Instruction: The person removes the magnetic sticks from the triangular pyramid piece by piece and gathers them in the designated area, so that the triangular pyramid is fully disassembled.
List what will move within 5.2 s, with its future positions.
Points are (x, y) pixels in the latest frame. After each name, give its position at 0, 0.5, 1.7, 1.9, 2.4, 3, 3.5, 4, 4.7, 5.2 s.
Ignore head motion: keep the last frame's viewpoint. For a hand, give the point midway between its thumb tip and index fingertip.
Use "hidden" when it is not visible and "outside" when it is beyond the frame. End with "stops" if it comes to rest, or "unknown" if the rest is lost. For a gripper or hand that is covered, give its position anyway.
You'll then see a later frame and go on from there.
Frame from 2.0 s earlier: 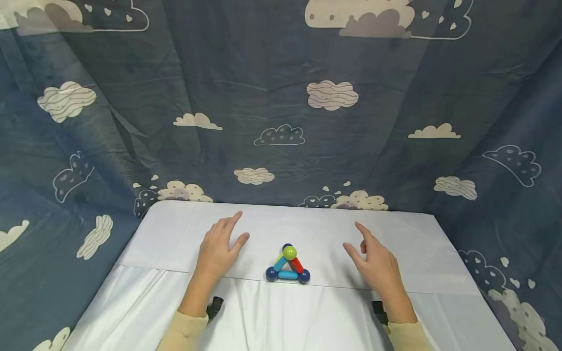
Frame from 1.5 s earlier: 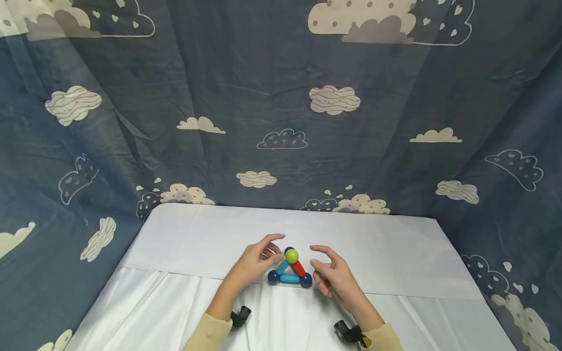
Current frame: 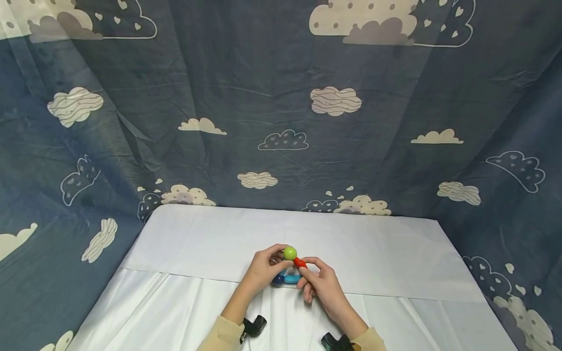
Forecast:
magnetic stick-and-ball structure: (292, 275) (295, 271) (301, 274) (302, 274) (312, 280) (314, 287) (314, 288) (315, 288) (318, 286) (325, 281)
green ball: (290, 253) (272, 247) (266, 256) (267, 255) (276, 262) (282, 267) (281, 271) stops
light blue magnetic stick: hidden (278, 267) (274, 269) (275, 269) (285, 276) (293, 280) (294, 283) (294, 285) (296, 282) (300, 281)
red magnetic stick: hidden (284, 251) (281, 256) (282, 255) (291, 262) (295, 267) (297, 267) (298, 266) (300, 263) (304, 261)
dark blue ball: hidden (292, 252) (295, 254) (296, 254) (306, 260) (312, 261) (312, 263) (313, 262) (316, 258) (319, 259)
yellow-green magnetic stick: hidden (286, 265) (290, 268) (290, 267) (300, 274) (308, 279) (309, 281) (310, 281) (313, 277) (317, 275)
left hand: (301, 254) (286, 246) (277, 252) (278, 253) (288, 260) (293, 266) (299, 273) stops
right hand: (308, 263) (322, 265) (341, 289) (339, 284) (330, 256) (307, 256) (305, 264) (307, 264) (312, 254) (318, 258)

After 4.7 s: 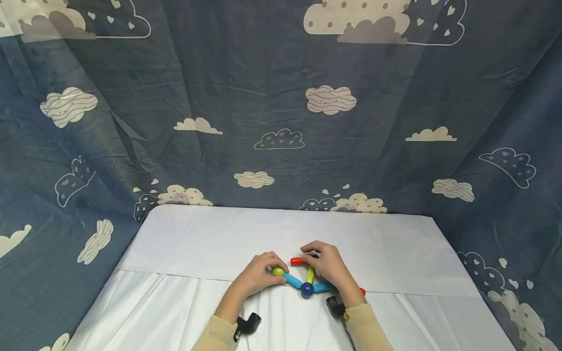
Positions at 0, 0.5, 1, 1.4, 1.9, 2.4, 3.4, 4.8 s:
magnetic stick-and-ball structure: (315, 284) (322, 279) (335, 267) stops
green ball: (278, 272) (282, 273) (286, 270) (286, 272) (285, 273) (282, 271) (268, 250) (228, 230)
light blue magnetic stick: (293, 281) (298, 280) (298, 276) stops
yellow-green magnetic stick: (310, 275) (314, 273) (316, 265) (317, 260) stops
left hand: (296, 274) (300, 274) (302, 270) (299, 272) (298, 273) (294, 269) (278, 248) (234, 225)
right hand: (309, 252) (315, 256) (304, 268) stops

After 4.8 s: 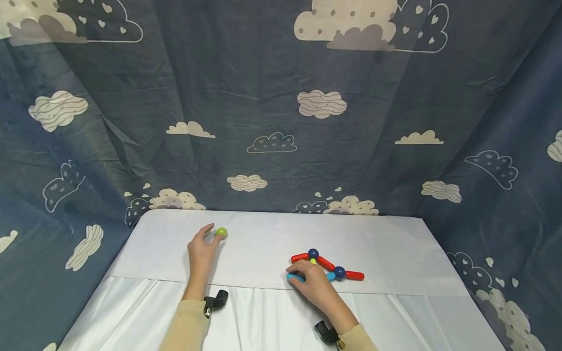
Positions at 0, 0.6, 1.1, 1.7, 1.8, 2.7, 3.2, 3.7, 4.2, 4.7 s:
magnetic stick-and-ball structure: (331, 269) (315, 275) (325, 270) (324, 268) (324, 268) (327, 267) (327, 267) (327, 268) (324, 269) (323, 275)
light blue magnetic stick: (295, 277) (296, 278) (297, 279) (296, 279) (295, 280) (275, 257) (261, 243) stops
yellow-green magnetic stick: (313, 261) (313, 267) (313, 265) (312, 263) (312, 262) (314, 261) (314, 261) (314, 261) (311, 265) (309, 272)
left hand: (227, 229) (274, 247) (304, 276) (303, 276) (302, 277) (280, 255) (265, 241) (265, 239) (300, 259) (300, 267)
right hand: (295, 274) (320, 265) (317, 279) (315, 276) (315, 276) (317, 274) (317, 275) (317, 275) (316, 279) (319, 288)

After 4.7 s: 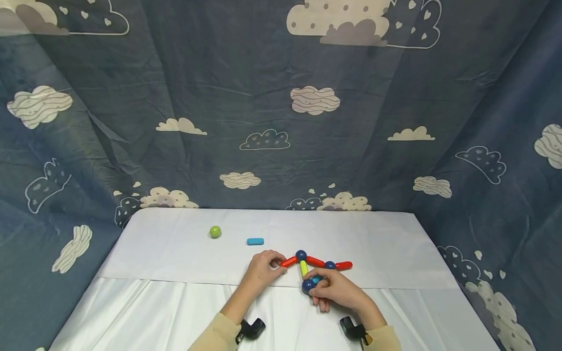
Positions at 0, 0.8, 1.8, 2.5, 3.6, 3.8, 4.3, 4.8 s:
magnetic stick-and-ball structure: (317, 271) (321, 294) (321, 298) (321, 297) (319, 298) (317, 299) (313, 300) (311, 293)
red magnetic stick: (289, 261) (296, 275) (276, 256) (256, 244) stops
dark blue ball: (301, 255) (310, 270) (310, 273) (310, 273) (308, 274) (303, 274) (298, 276) (296, 273)
yellow-green magnetic stick: (304, 269) (312, 287) (311, 290) (311, 289) (310, 290) (305, 291) (302, 293) (300, 289)
left hand: (295, 264) (301, 274) (280, 256) (260, 243) (284, 251) (301, 264) (306, 273) (304, 271)
right hand: (314, 284) (320, 265) (319, 270) (318, 271) (316, 269) (314, 269) (309, 272) (314, 276)

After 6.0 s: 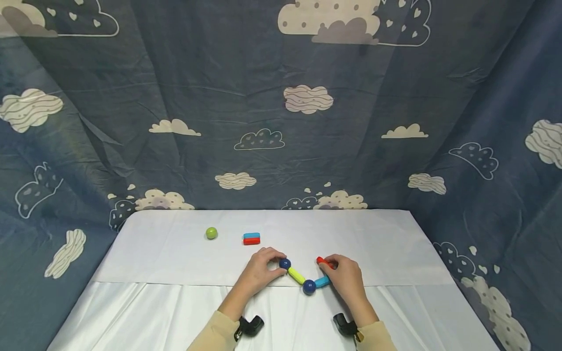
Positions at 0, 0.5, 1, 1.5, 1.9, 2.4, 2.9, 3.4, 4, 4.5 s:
magnetic stick-and-ball structure: (320, 281) (322, 277) (336, 269) stops
dark blue ball: (284, 263) (283, 263) (283, 264) (285, 267) (281, 261) (270, 243) (202, 224) (198, 231) stops
left hand: (295, 262) (293, 261) (294, 263) (295, 265) (291, 261) (278, 241) (213, 222) (206, 230) stops
right hand: (330, 262) (331, 253) (306, 266) (306, 273) stops

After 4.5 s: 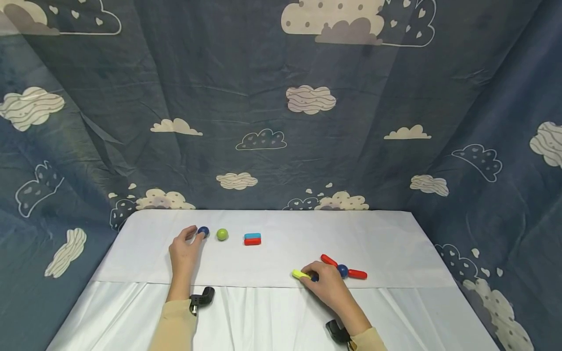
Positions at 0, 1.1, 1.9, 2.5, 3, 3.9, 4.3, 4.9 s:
magnetic stick-and-ball structure: (338, 271) (336, 270) (325, 268) (328, 265) (334, 264) stops
yellow-green magnetic stick: (299, 275) (298, 272) (295, 271) (294, 270) (290, 267) (256, 250) stops
left hand: (208, 228) (303, 269) (298, 266) (298, 267) (293, 264) (261, 249) (258, 248) (258, 245)

